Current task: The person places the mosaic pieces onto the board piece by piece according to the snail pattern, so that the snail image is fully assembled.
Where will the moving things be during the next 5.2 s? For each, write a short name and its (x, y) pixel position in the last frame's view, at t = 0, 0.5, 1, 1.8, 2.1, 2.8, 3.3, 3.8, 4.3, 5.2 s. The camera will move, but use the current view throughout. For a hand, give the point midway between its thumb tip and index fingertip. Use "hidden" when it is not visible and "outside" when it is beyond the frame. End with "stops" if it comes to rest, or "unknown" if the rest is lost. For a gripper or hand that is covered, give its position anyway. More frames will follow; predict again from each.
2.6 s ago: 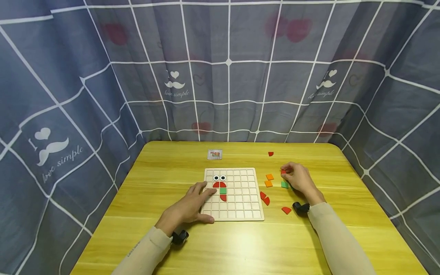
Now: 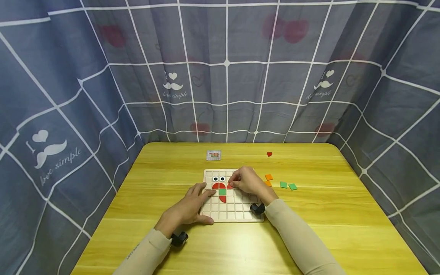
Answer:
red quarter-circle piece: (269, 154) (269, 154) (269, 154) (270, 159) (270, 161) (268, 166) (267, 166) (263, 169) (245, 183) (230, 192)
right hand: (228, 186) (228, 186) (245, 171) (265, 160) (268, 162) (268, 166) (267, 168) (263, 172) (244, 187) (229, 197)

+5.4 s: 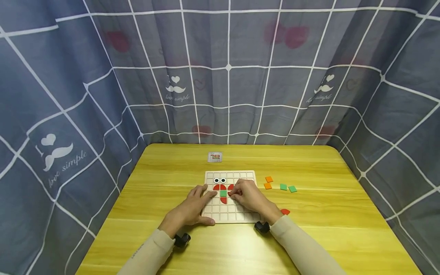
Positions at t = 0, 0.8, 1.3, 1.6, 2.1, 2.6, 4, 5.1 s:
orange square piece: (269, 179) (269, 179) (269, 179) (269, 180) (269, 181) (268, 181) (240, 186) (237, 187)
right hand: (229, 198) (238, 190) (260, 181) (267, 180) (268, 181) (267, 181) (238, 189) (236, 189)

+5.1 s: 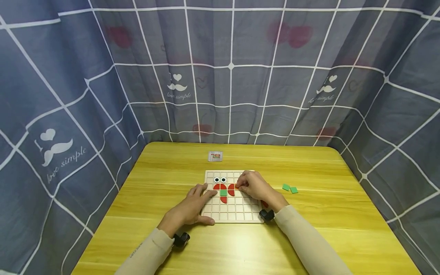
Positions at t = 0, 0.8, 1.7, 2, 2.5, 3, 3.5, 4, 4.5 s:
orange square piece: hidden hidden (268, 186) (268, 188) (268, 187) (264, 186) (253, 189) (242, 193) (240, 193)
right hand: (237, 189) (252, 188) (265, 188) (265, 190) (265, 189) (261, 189) (250, 191) (241, 195) (240, 195)

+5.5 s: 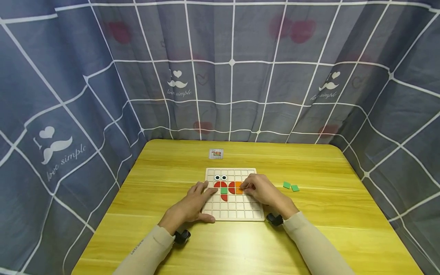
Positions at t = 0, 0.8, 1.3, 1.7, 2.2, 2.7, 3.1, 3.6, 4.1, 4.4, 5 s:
red quarter-circle piece: (263, 196) (263, 196) (263, 193) (264, 191) (265, 188) (260, 184) (253, 181) (246, 181) stops
right hand: (242, 191) (260, 195) (261, 196) (262, 194) (261, 192) (257, 186) (250, 184) (243, 184) stops

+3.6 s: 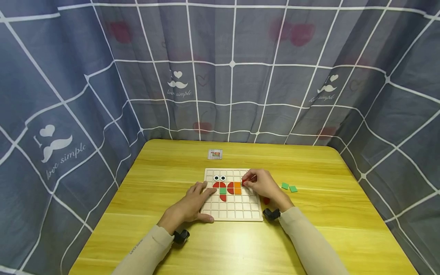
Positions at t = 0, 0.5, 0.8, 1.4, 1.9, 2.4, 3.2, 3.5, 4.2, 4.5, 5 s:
red quarter-circle piece: (267, 201) (267, 201) (267, 201) (267, 201) (267, 201) (267, 201) (268, 200) (267, 200) (265, 193) (260, 190) (250, 191)
right hand: (242, 184) (242, 184) (243, 184) (243, 186) (244, 185) (255, 191) (263, 205) (264, 204) (262, 193) (258, 192) (247, 192)

